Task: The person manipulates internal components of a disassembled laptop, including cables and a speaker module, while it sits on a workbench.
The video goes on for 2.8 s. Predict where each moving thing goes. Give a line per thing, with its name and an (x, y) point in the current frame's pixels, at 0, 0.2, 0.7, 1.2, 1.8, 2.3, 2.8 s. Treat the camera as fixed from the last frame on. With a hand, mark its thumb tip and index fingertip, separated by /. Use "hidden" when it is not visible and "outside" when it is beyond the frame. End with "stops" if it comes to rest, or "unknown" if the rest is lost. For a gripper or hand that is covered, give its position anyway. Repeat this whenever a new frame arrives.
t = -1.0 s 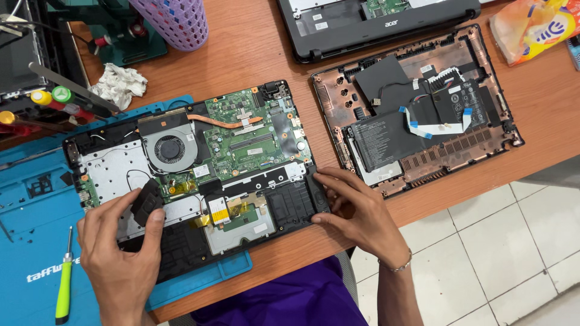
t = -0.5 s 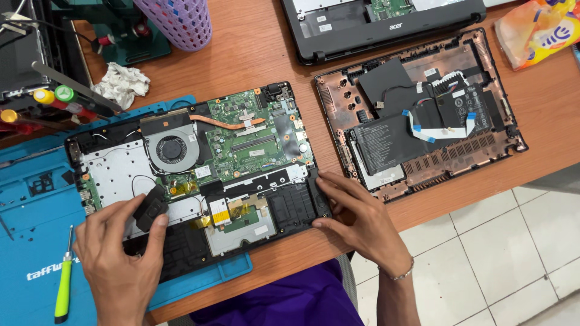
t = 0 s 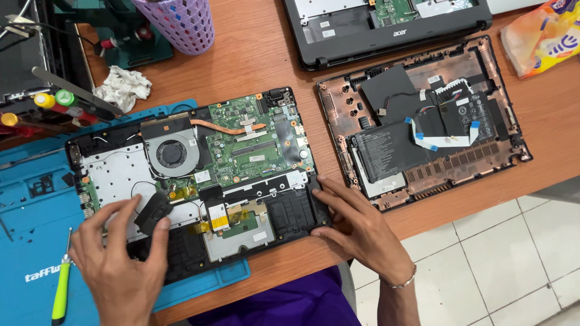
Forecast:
left hand: (167, 227)/(138, 204) (250, 236)/(238, 212) (309, 237)/(311, 223) (307, 238)/(309, 224) (310, 233)/(312, 222) (312, 236)/(314, 220) (307, 220)/(309, 193)
right hand: (314, 237)/(316, 191) (314, 238)/(314, 193) (317, 237)/(319, 192) (317, 233)/(321, 192) (324, 230)/(323, 194) (326, 220)/(316, 193) (325, 221)/(319, 193)

